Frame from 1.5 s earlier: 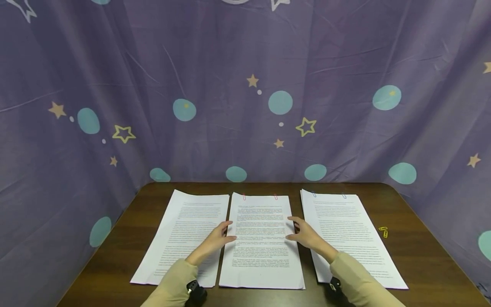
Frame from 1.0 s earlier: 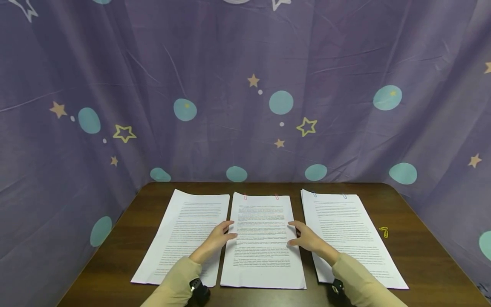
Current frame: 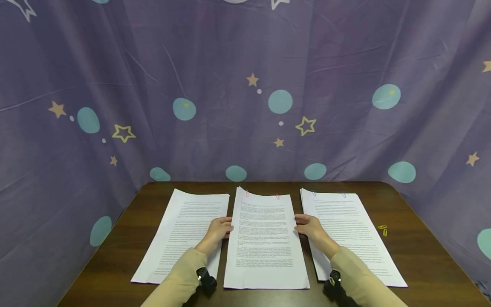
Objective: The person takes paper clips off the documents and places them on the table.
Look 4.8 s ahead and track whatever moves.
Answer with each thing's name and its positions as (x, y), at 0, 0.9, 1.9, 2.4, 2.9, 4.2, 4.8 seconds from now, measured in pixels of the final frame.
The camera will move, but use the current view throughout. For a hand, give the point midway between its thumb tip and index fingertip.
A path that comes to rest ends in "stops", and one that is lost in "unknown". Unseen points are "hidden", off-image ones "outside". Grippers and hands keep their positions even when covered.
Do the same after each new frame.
printed document with dense dark text: (265, 238) (265, 234) (264, 225) (263, 223) (265, 223) (267, 227) (265, 228)
pink paper clip: (278, 196) (278, 196) (278, 196) (278, 196) (278, 196) (291, 168) (296, 163)
left hand: (227, 224) (226, 224) (221, 216) stops
right hand: (289, 222) (290, 219) (294, 205) (295, 198) (296, 172) (286, 166) (292, 161)

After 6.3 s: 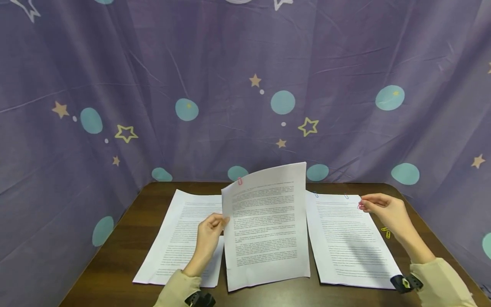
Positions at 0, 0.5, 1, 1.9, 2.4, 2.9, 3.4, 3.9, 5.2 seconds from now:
pink paper clip: (361, 206) (378, 222) (387, 234) (393, 245) (393, 245) (388, 247) stops
right hand: (356, 200) (375, 215) (382, 226) (389, 240) (391, 241) (382, 233) (353, 214) (323, 204) (252, 186)

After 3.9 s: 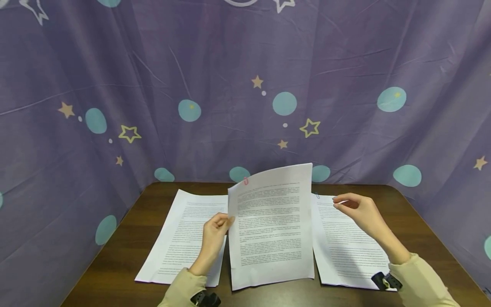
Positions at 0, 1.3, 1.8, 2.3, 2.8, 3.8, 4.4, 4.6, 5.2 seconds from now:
pink paper clip: (246, 182) (246, 182) (256, 184) (259, 186) (261, 188) (286, 188) (318, 197) (332, 202) (361, 222)
right hand: (328, 203) (259, 186) (252, 184) (253, 187) (255, 189) (282, 185) (314, 191) (327, 195) (356, 215)

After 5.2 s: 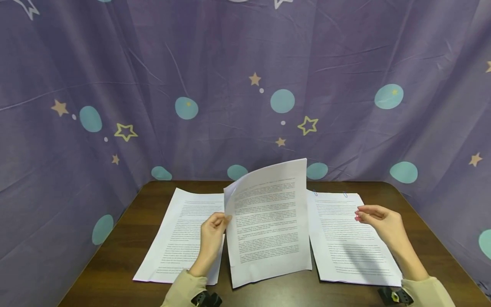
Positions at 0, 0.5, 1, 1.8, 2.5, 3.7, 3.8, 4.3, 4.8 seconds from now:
pink paper clip: (357, 218) (376, 230) (388, 240) (396, 247) stops
right hand: (353, 211) (372, 222) (381, 232) (392, 242) (393, 246) (368, 226) (361, 223) (329, 219) (311, 216)

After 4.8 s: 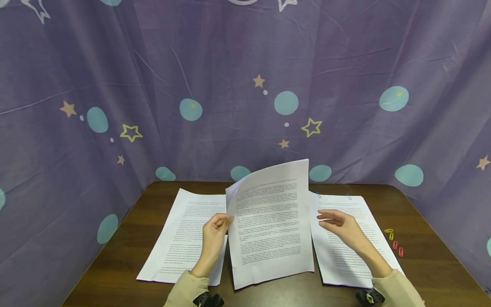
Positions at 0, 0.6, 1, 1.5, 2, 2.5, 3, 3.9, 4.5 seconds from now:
printed document with dense dark text: (269, 223) (270, 224) (271, 222) (270, 228) (272, 232) (272, 235) stops
left hand: (226, 218) (227, 217) (228, 213) (230, 215) (232, 220) (232, 223) (232, 223) (244, 212) (275, 219)
right hand: (313, 218) (303, 218) (301, 221) (300, 228) (301, 231) (301, 233) (299, 233) (311, 224) (345, 225)

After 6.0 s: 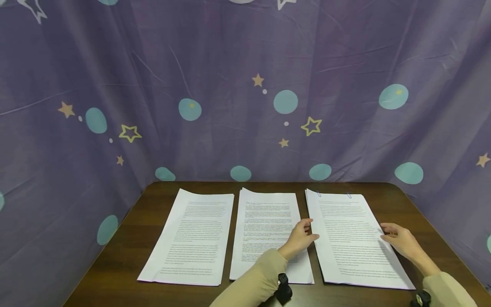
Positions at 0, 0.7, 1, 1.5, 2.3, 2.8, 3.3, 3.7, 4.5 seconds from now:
printed document with blue clips: (353, 237) (353, 237) (353, 237) (356, 237) (345, 233) (330, 227) (314, 224) (304, 223) (287, 222)
left hand: (310, 227) (312, 225) (308, 224) (310, 229) (298, 224) (283, 220) (269, 217) (258, 217) (243, 218)
right hand: (376, 231) (376, 236) (376, 239) (376, 238) (370, 229) (355, 221) (346, 217) (335, 215) (321, 215)

